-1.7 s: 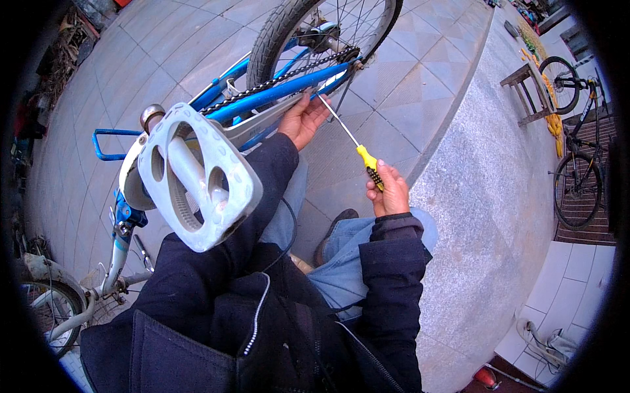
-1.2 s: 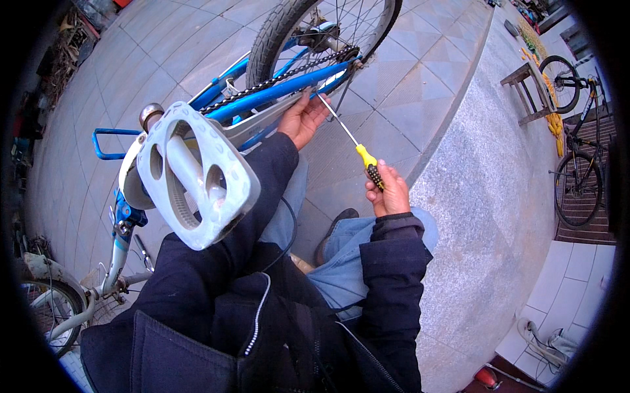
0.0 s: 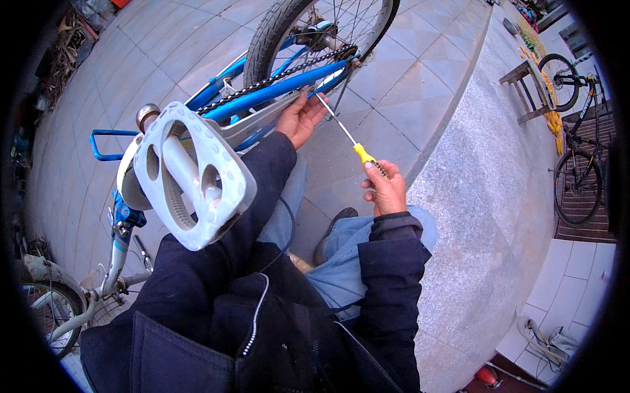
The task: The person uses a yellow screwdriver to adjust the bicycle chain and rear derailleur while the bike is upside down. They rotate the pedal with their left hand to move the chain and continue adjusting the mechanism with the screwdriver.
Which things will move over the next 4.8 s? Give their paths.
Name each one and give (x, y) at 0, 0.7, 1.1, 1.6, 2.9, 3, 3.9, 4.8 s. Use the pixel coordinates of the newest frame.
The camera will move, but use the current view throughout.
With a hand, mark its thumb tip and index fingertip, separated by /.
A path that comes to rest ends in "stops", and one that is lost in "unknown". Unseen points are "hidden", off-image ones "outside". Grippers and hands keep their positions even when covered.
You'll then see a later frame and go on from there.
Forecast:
right hand: (369, 164)/(375, 164) (371, 164)/(377, 161) (370, 163)/(378, 160) (371, 163)/(373, 162) (385, 160)/(387, 159) (383, 161)/(384, 160) (374, 160)/(384, 158) (394, 156)/(376, 165)

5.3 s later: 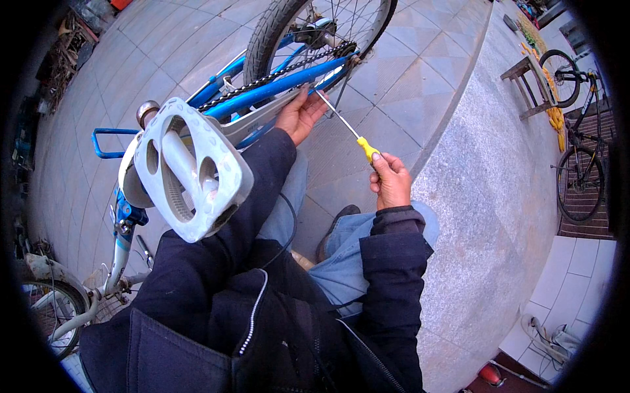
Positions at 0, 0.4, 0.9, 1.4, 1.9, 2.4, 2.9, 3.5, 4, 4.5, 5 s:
right hand: (380, 152)/(379, 156) (371, 158)/(371, 162) (378, 151)/(371, 161) (377, 151)/(371, 161) (378, 154)/(377, 156) (383, 155)/(386, 154) (384, 154)/(388, 153) (381, 154)/(385, 157) (383, 153)/(385, 155) stops

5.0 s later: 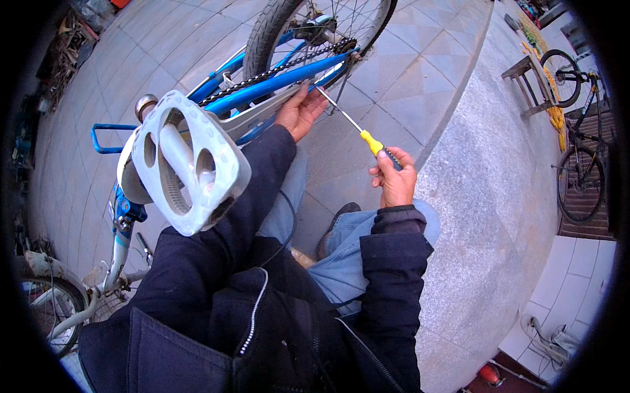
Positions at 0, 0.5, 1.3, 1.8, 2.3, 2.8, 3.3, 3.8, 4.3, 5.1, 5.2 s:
right hand: (382, 152)/(388, 149) (383, 153)/(386, 149) (380, 151)/(388, 148) (382, 150)/(390, 148) (395, 147)/(376, 159) (390, 148)/(382, 153) (391, 151)/(383, 156) (382, 153)/(386, 153) (381, 152)/(384, 152) (384, 150)/(386, 152) (382, 152)/(382, 155)

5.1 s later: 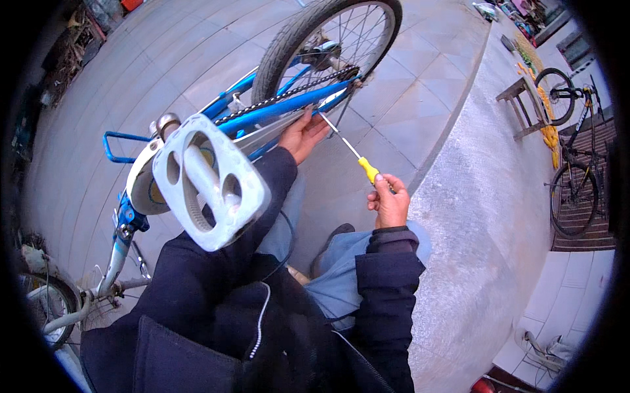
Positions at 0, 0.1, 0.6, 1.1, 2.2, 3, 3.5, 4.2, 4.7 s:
right hand: (381, 175)/(382, 176) (379, 176)/(378, 179) (378, 177)/(387, 174) (372, 178)/(384, 174) (380, 170)/(391, 158) (376, 169)/(386, 158) (378, 173)/(391, 156) (376, 170)/(380, 168) (376, 171)/(377, 173)

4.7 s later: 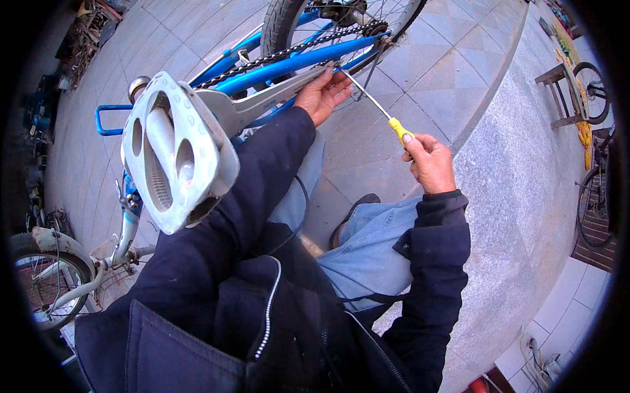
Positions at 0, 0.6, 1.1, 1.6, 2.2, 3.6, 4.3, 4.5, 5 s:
right hand: (405, 139)/(406, 142) (406, 137)/(420, 127) (407, 134)/(403, 147) (426, 131)/(417, 138) (421, 133)/(425, 128) (418, 131)/(419, 134) (419, 137)/(421, 133) (423, 136)/(426, 132) (422, 135)/(431, 127)

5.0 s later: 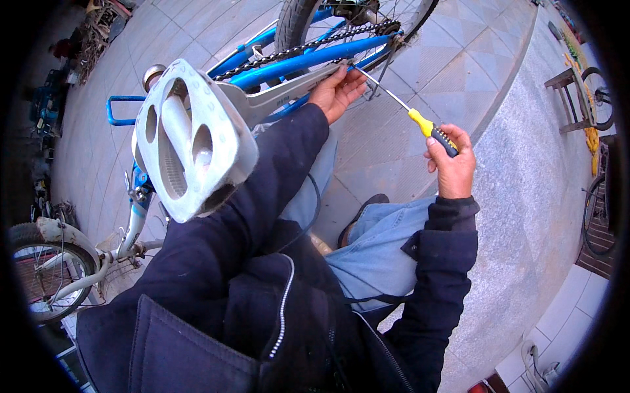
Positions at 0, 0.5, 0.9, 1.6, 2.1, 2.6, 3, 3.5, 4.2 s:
yellow and black screwdriver: (412, 113) (412, 113) (410, 115) (413, 115) (417, 110) (414, 109) (445, 127) (467, 141) (422, 142)
left hand: (342, 67)/(350, 67) (342, 65)/(349, 66) (344, 66)/(350, 66) (343, 66)/(350, 67) (344, 66)/(351, 66) (342, 66)/(347, 66) (342, 73)/(349, 73) (316, 126)/(318, 131) (233, 187)/(235, 185)
right hand: (434, 135)/(442, 127) (427, 136)/(443, 125) (422, 138)/(439, 127) (427, 134)/(435, 127) (429, 130)/(440, 119) (428, 130)/(439, 118) (457, 148)/(462, 142) (479, 169)/(464, 164) (432, 170)/(435, 167)

